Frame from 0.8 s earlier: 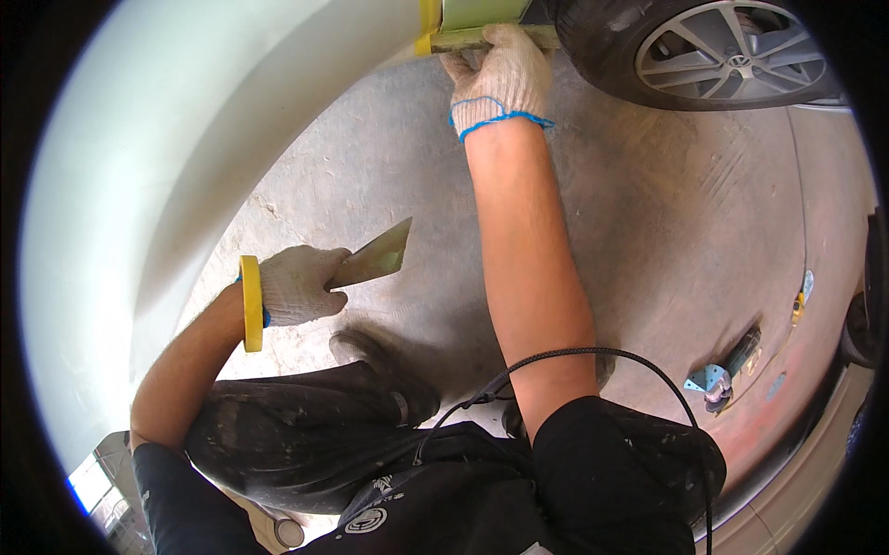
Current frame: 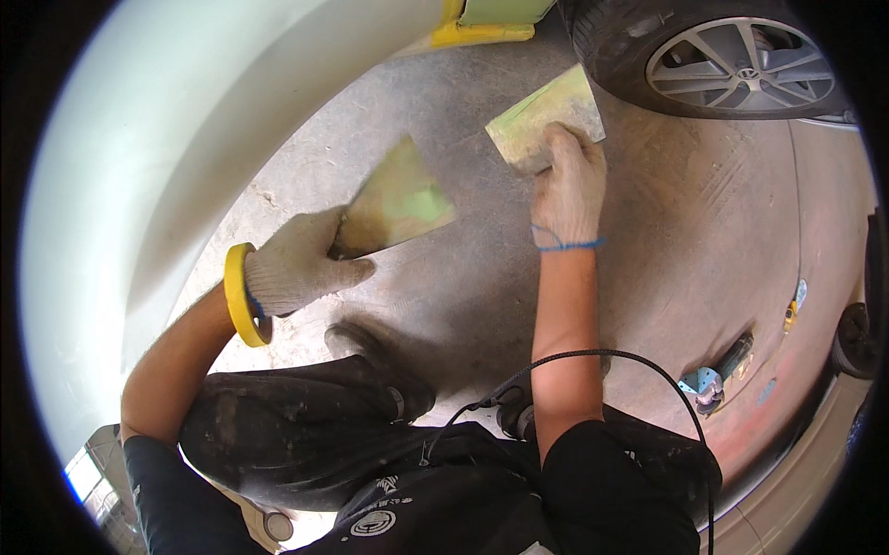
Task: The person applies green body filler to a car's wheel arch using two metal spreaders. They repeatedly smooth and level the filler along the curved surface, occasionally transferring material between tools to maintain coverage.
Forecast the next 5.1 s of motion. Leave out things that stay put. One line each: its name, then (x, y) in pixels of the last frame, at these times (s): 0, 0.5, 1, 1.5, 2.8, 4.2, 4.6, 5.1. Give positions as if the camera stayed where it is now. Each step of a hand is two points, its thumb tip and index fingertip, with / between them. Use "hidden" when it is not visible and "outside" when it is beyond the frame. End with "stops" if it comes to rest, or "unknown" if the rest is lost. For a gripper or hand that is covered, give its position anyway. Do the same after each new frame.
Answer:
triangular metal putty knife: (396, 204) (379, 85) (384, 155) (381, 156) (424, 212) (390, 223) (392, 201) (426, 174)
rectangular metal spreader: (546, 119) (472, 155) (491, 37) (479, 52) (551, 101) (448, 76) (480, 132) (502, 163)
left hand: (361, 269)/(353, 243) (392, 190)/(368, 183) (371, 231)/(351, 218) (364, 236)/(347, 223) (380, 267)/(369, 242) (356, 272)/(343, 247) (373, 253)/(356, 237) (414, 238)/(389, 225)
right hand: (547, 129)/(550, 115) (489, 156)/(480, 144) (494, 63)/(494, 34) (484, 78)/(487, 64) (568, 85)/(565, 78) (469, 48)/(459, 40) (487, 110)/(481, 107) (528, 140)/(513, 103)

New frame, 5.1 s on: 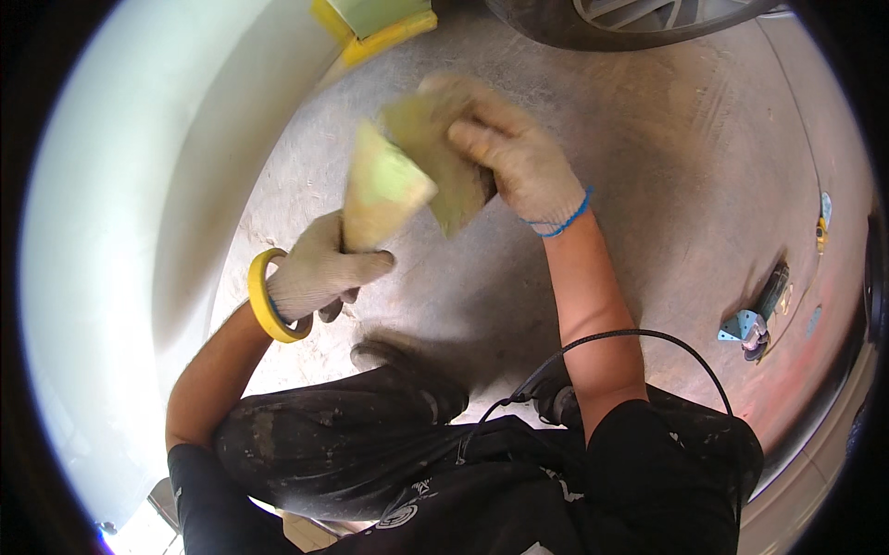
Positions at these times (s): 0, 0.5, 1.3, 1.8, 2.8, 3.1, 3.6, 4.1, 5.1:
triangular metal putty knife: (381, 187) (373, 170) (439, 181) hidden outside hidden hidden hidden hidden
rectangular metal spreader: (442, 155) (475, 121) (498, 103) hidden hidden hidden hidden hidden outside
left hand: (383, 251)/(362, 244) (387, 250)/(370, 235) (440, 251)/(426, 233) unknown
right hand: (457, 125)/(437, 93) (475, 97)/(472, 95) (536, 79)/(517, 67) unknown

